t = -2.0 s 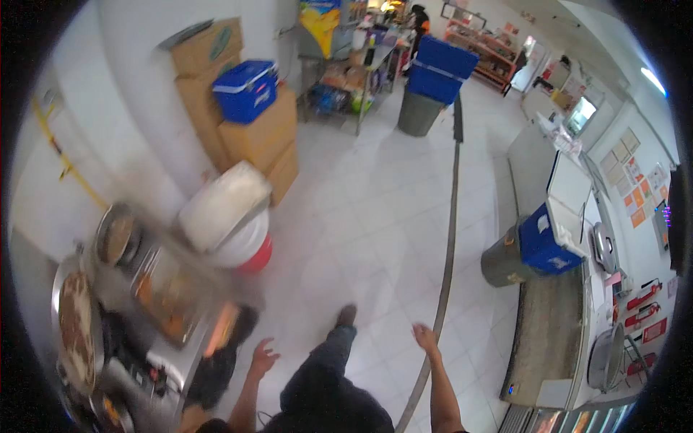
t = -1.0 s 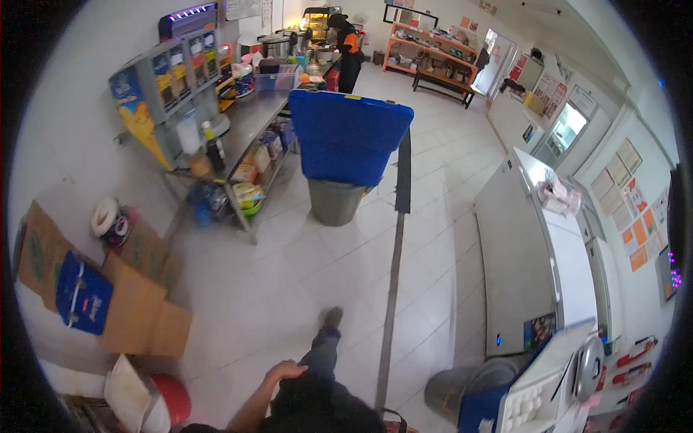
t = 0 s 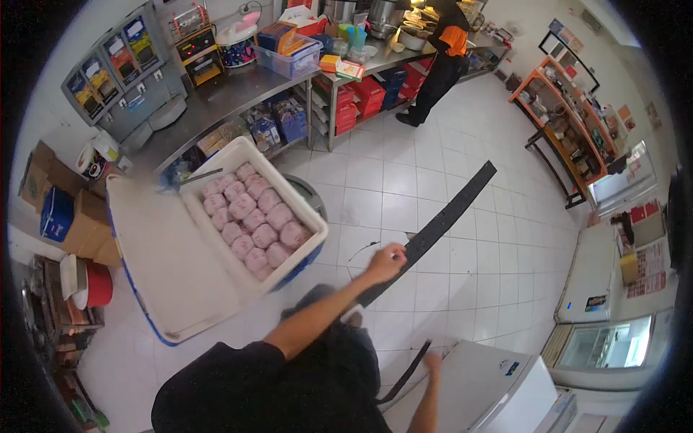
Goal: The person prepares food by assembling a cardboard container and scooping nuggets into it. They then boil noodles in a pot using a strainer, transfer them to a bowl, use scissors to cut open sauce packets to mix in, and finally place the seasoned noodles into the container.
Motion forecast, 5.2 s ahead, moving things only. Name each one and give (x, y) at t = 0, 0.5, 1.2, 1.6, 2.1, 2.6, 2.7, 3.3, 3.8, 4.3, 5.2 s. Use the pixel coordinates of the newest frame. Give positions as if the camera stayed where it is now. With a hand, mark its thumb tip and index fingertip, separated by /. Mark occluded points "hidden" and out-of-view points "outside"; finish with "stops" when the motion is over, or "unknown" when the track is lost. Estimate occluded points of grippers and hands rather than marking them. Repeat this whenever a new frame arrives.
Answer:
orange and white cardboard food box: (342, 68) (342, 68) (342, 68) (342, 68) (337, 55) (333, 34) (330, 35) (346, 43) (363, 44) (376, 47) (388, 65)
left hand: (404, 257)/(404, 251) (362, 133)/(357, 129) (319, 74)/(305, 63) (321, 67)/(313, 57) (329, 55)/(319, 48) (323, 35)/(313, 27) (319, 34)/(307, 29) (334, 31)/(328, 38) (355, 48)/(347, 47) (354, 41)/(352, 49) (372, 63)/(371, 61)
right hand: (419, 357)/(422, 356) (453, 249)/(451, 252) (428, 142)/(428, 146) (413, 100)/(413, 103) (389, 65)/(388, 66) (371, 50)/(366, 50) (368, 49)/(363, 48) (358, 40)/(357, 44) (366, 25)/(356, 32) (373, 28)/(365, 34) (383, 46)/(377, 44)

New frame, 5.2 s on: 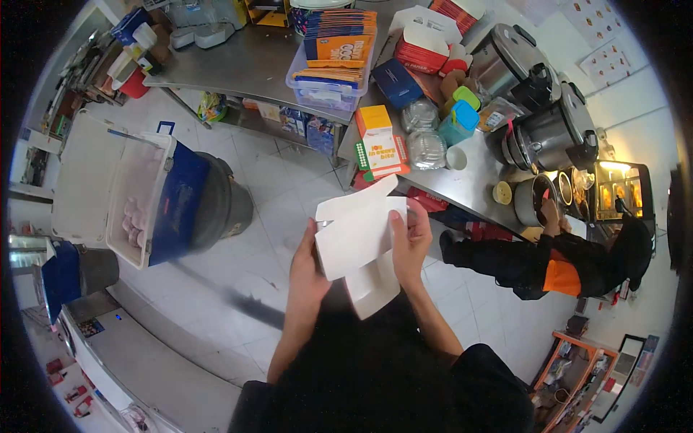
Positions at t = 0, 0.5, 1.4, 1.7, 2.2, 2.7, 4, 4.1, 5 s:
orange and white cardboard food box: (360, 244) (373, 188) (257, 242) (265, 303) (270, 342) (211, 333) (68, 282) (67, 279) (41, 184)
flat orange and white cardboard box blank: hidden hidden (392, 71) (376, 131) (371, 130) (218, 250) hidden hidden hidden
left hand: (308, 223)/(327, 216) (349, 156)/(347, 168) (218, 255)/(223, 259) (233, 330)/(239, 331) (244, 366)/(243, 368) (189, 362)/(195, 359) (58, 275)/(60, 272) (58, 271)/(60, 268) (40, 186)/(41, 186)
right hand: (395, 214)/(405, 197) (382, 188)/(379, 144) (433, 113)/(416, 96) (392, 165)/(378, 152) (380, 160)/(372, 138) (192, 325)/(190, 313) (55, 267)/(56, 265) (54, 263)/(55, 261) (42, 184)/(43, 183)

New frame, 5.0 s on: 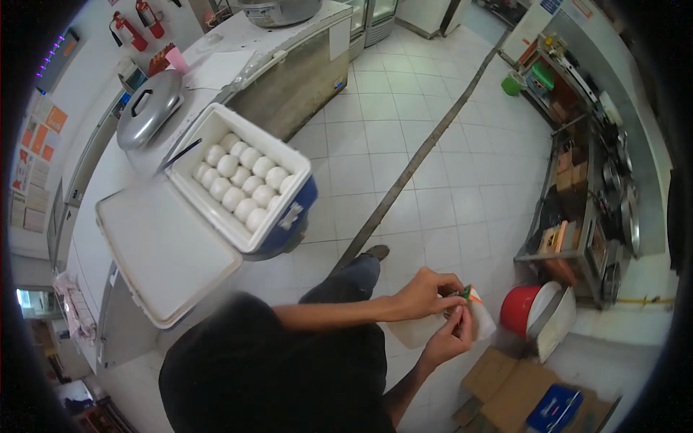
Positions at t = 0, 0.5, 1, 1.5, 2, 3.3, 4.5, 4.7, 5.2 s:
orange and white cardboard food box: (460, 314) (555, 213) (589, 169) (600, 142) (602, 131) (612, 127) (614, 132) (614, 135) (606, 136)
left hand: (461, 302)/(462, 291) (548, 193)/(545, 194) (582, 153)/(579, 154) (595, 131)/(594, 132) (599, 121)/(598, 122) (611, 125)/(610, 126) (613, 131)/(612, 132) (613, 132)/(613, 134) (604, 133)/(603, 137)
right hand: (460, 308)/(462, 303) (549, 201)/(549, 202) (589, 157)/(590, 159) (599, 134)/(600, 135) (601, 124)/(601, 124) (614, 130)/(615, 130) (614, 131)/(615, 133) (613, 133)/(616, 137) (612, 142)/(611, 143)

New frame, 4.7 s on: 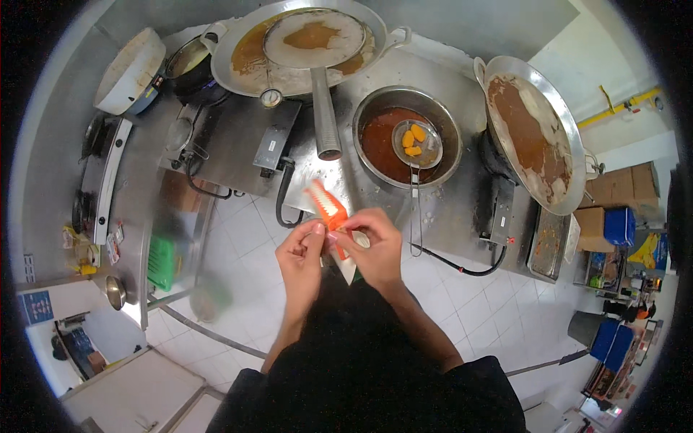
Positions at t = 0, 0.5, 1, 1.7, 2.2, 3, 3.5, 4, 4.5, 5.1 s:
orange and white cardboard food box: (334, 222) (348, 252) (330, 208) (311, 182) (361, 143) (342, 168) (303, 184) (316, 223) (455, 323) (527, 388)
long-handled mesh skimmer: (417, 150) (417, 150) (417, 155) (424, 146) (434, 143) (450, 131) (420, 139) (406, 147) stops
three fried nuggets: (413, 140) (413, 140) (413, 143) (422, 135) (430, 134) (363, 176) (331, 189) (339, 236) (445, 336) (505, 391)
left hand: (323, 229)/(325, 222) (332, 251)/(325, 232) (321, 215)/(325, 216) (303, 198)/(318, 199) (363, 168)/(361, 162) (335, 181)/(349, 183) (293, 201)/(308, 197) (300, 239)/(316, 242) (426, 319)/(445, 314) (534, 376)/(530, 374)
right hand: (337, 234)/(343, 212) (365, 220)/(356, 211) (420, 213)/(411, 216) (431, 216)/(422, 216) (441, 231)/(434, 229) (440, 228)/(442, 216) (423, 219)/(425, 210) (429, 256)/(438, 239) (483, 349)/(473, 335) (521, 409)/(519, 398)

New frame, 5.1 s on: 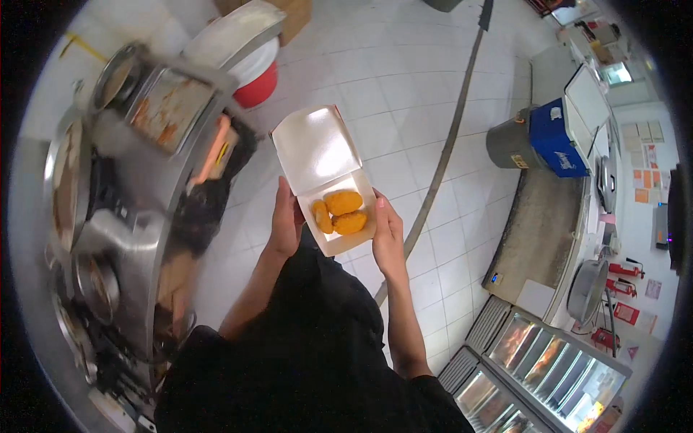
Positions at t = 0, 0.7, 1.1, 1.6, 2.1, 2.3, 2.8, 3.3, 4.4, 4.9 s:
orange and white cardboard food box: (327, 181) (494, 47) (503, 2) outside outside outside outside outside outside outside
three fried nuggets: (340, 212) (470, 44) (492, 17) (514, 8) (524, 4) outside outside outside outside hidden
left hand: (280, 179)/(306, 167) (473, 54)/(471, 65) (480, 2)/(486, 13) (514, 1)/(513, 6) outside (480, 8)/(476, 10) outside outside outside outside
right hand: (382, 198)/(364, 191) (492, 57)/(484, 60) (505, 17)/(496, 20) (527, 14)/(521, 15) (533, 6)/(528, 7) outside outside outside outside outside

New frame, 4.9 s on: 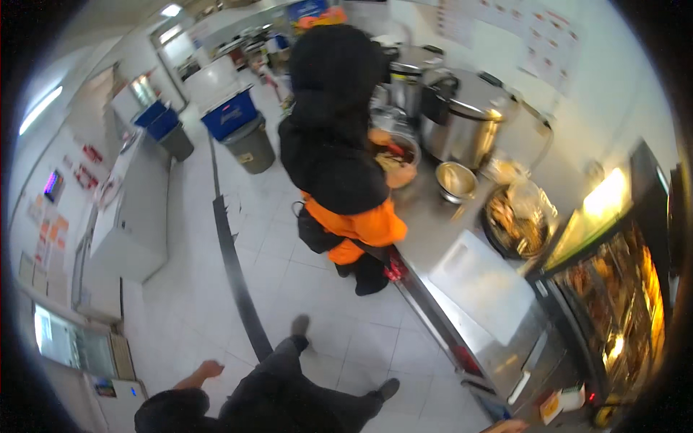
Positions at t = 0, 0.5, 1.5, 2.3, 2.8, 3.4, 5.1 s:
small wire noodle strainer: hidden hidden hidden hidden hidden (239, 33) (255, 21)
left hand: (219, 365)/(214, 369) (239, 317)/(238, 319) (190, 187)/(189, 193) (194, 118)/(194, 121) (210, 87)/(209, 88) (222, 65)/(222, 66) (242, 45)/(242, 46)
right hand: (529, 378)/(532, 378) (316, 285)/(320, 287) (183, 116)/(183, 117) (224, 85)/(225, 87) (238, 84)/(239, 84) (238, 54)/(239, 54) (259, 27)/(260, 27)

